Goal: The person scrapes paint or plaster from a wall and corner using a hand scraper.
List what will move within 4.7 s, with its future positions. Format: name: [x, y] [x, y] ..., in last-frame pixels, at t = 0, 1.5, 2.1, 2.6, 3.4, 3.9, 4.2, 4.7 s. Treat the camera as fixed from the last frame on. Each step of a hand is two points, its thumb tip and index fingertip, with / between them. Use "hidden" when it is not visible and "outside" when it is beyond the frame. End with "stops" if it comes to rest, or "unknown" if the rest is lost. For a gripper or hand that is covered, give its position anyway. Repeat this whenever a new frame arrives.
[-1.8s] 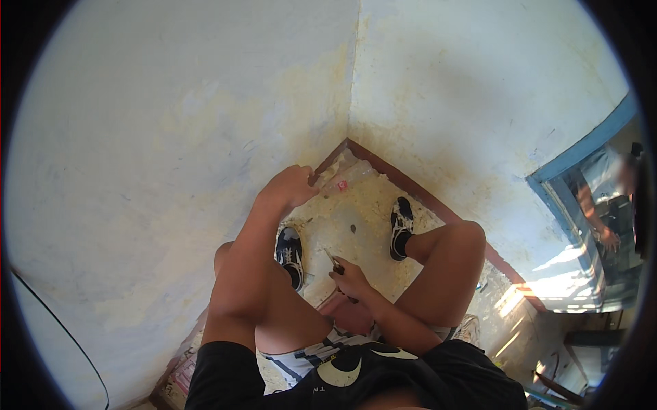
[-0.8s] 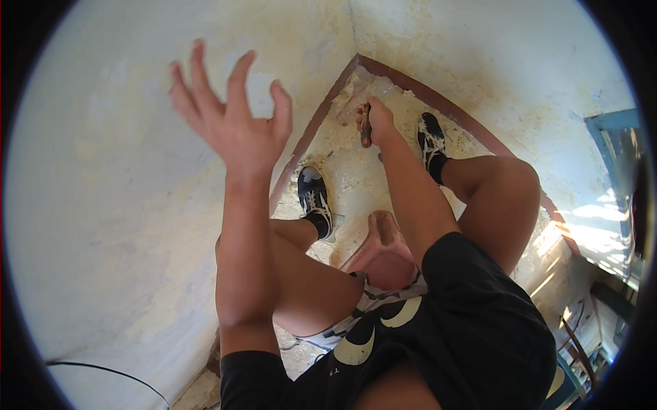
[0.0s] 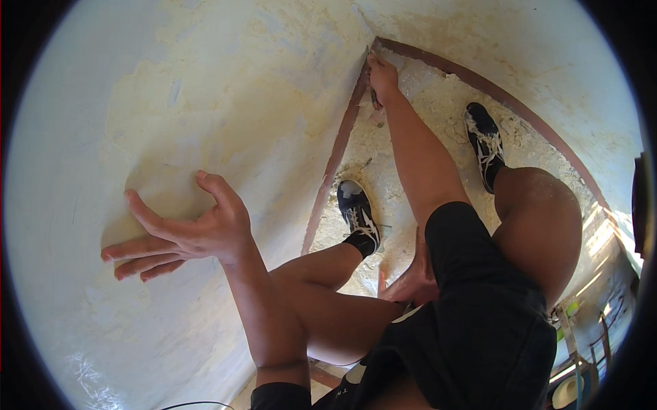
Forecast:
metal hand scraper: [371, 74] [382, 71] [375, 65] [376, 64] [376, 66] [363, 62] stops
right hand: [368, 57]/[366, 55] [380, 50]/[379, 49] [372, 48]/[366, 47] [372, 46]/[366, 50] [370, 50]/[368, 49] [361, 52]/[361, 49] [356, 54]/[354, 49] [359, 51]/[354, 54]

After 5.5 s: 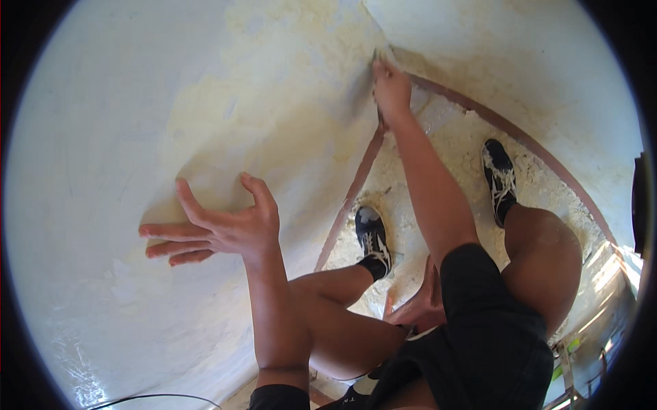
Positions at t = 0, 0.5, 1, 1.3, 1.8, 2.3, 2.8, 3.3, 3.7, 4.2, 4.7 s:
metal hand scraper: [379, 84] [367, 101] [384, 71] [411, 165] [449, 244] [480, 261] [477, 67] outside outside outside outside
left hand: [234, 179]/[173, 182] [233, 178]/[174, 181] [240, 177]/[183, 170] [257, 179]/[200, 165] [276, 191]/[211, 167] [288, 190]/[220, 166] [292, 185]/[212, 161] [295, 150]/[213, 139] [297, 140]/[216, 129] [301, 138]/[220, 125] [294, 141]/[216, 124]
right hand: [369, 68]/[369, 65] [364, 75]/[364, 72] [379, 46]/[372, 52] [406, 148]/[403, 157] [441, 235]/[442, 232] [470, 259]/[469, 248] [445, 51]/[444, 59] outside outside outside outside

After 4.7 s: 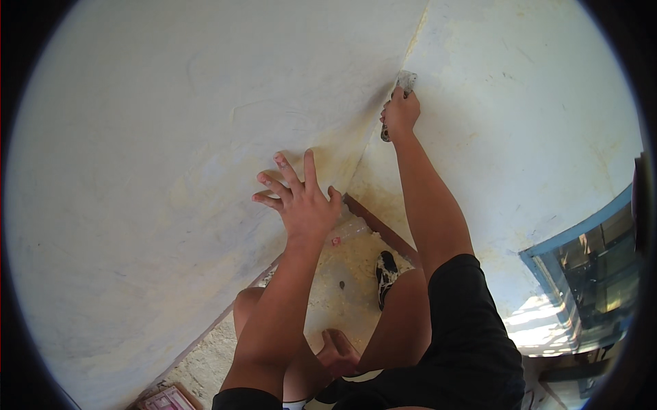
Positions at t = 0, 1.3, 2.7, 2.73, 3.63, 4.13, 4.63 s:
metal hand scraper: [399, 102] [399, 101] [406, 83] [406, 86] [410, 87] [417, 84] [416, 102]
right hand: [399, 86]/[393, 97] [397, 85]/[393, 96] [406, 70]/[400, 80] [405, 71]/[400, 81] [410, 69]/[405, 79] [418, 61]/[415, 73] [404, 88]/[411, 103]

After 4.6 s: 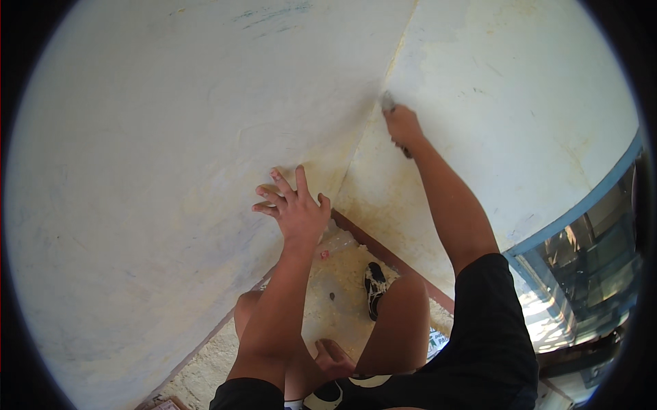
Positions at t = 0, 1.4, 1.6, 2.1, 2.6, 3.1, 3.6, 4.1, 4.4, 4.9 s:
metal hand scraper: [395, 121] [339, 248] [330, 253] [344, 265] [371, 264] [373, 264] [358, 260] [370, 251] [377, 245] [416, 210]
left hand: [320, 197]/[297, 166] [308, 223]/[293, 182] [297, 225]/[287, 185] [285, 227]/[280, 189] [304, 275]/[299, 242] [350, 351]/[344, 332] [349, 301]/[341, 289] [354, 298]/[345, 289] [374, 283]/[363, 276] [409, 205]/[410, 206]
right hand: [384, 108]/[392, 122] [345, 254]/[344, 253] [343, 263]/[340, 263] [361, 273]/[358, 274] [383, 273]/[374, 270] [384, 274]/[377, 270] [366, 268]/[365, 270] [371, 264]/[367, 266] [384, 254]/[385, 245] [417, 226]/[416, 218]

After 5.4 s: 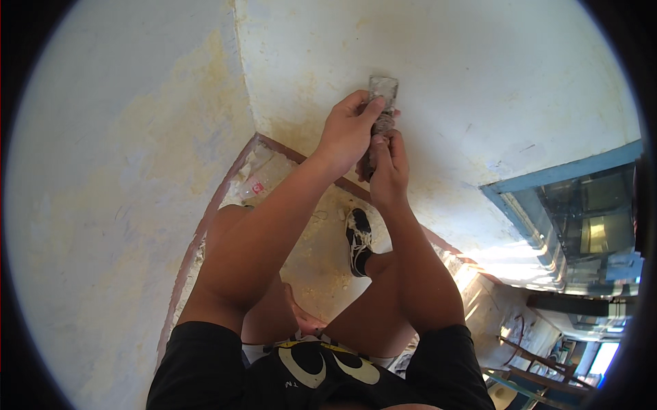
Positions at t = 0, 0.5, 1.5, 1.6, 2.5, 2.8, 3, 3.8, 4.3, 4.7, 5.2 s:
metal hand scraper: [381, 118] [393, 106] [398, 106] [398, 106] [355, 95] [351, 85] [352, 81] [356, 78] [355, 85] [362, 68] [367, 59]
left hand: [377, 100]/[384, 105] [389, 89]/[399, 104] [400, 83]/[404, 105] [397, 86]/[402, 107] [347, 75]/[362, 91] [343, 67]/[359, 80] [340, 63]/[358, 74] [346, 60]/[363, 76] [347, 65]/[361, 80] [353, 50]/[368, 67] [358, 40]/[370, 59]
right hand: [377, 135]/[370, 138] [381, 120]/[377, 122] [388, 115]/[379, 112] [388, 116]/[379, 114] [342, 118]/[347, 113] [340, 108]/[348, 100] [342, 102]/[347, 97] [347, 99]/[350, 97] [343, 104]/[348, 100] [347, 91]/[354, 88] [347, 82]/[354, 78]

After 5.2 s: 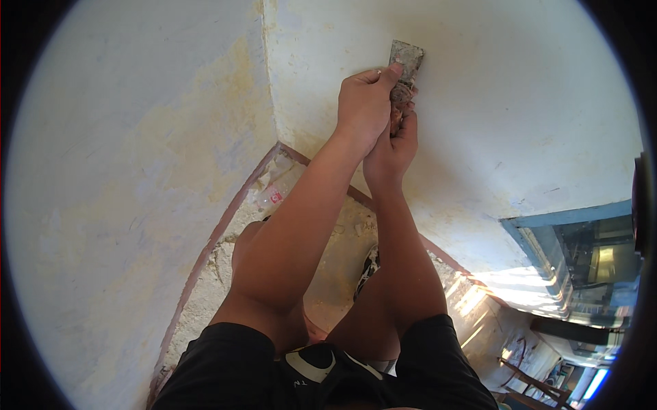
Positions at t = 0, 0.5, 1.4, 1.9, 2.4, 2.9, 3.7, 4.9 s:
metal hand scraper: [402, 85] [395, 112] [327, 90] [329, 91] [293, 92] [286, 73] [289, 77] [280, 63]
left hand: [396, 66]/[406, 86] [386, 96]/[400, 113] [328, 76]/[328, 98] [332, 73]/[334, 99] [293, 76]/[300, 99] [286, 61]/[289, 86] [288, 62]/[292, 85] [278, 46]/[285, 73]
right hand: [381, 108]/[387, 103] [382, 133]/[384, 128] [370, 201]/[381, 189] [358, 199]/[368, 185] [357, 197]/[367, 184] [359, 197]/[368, 185] [357, 199]/[366, 191] [351, 198]/[361, 186]

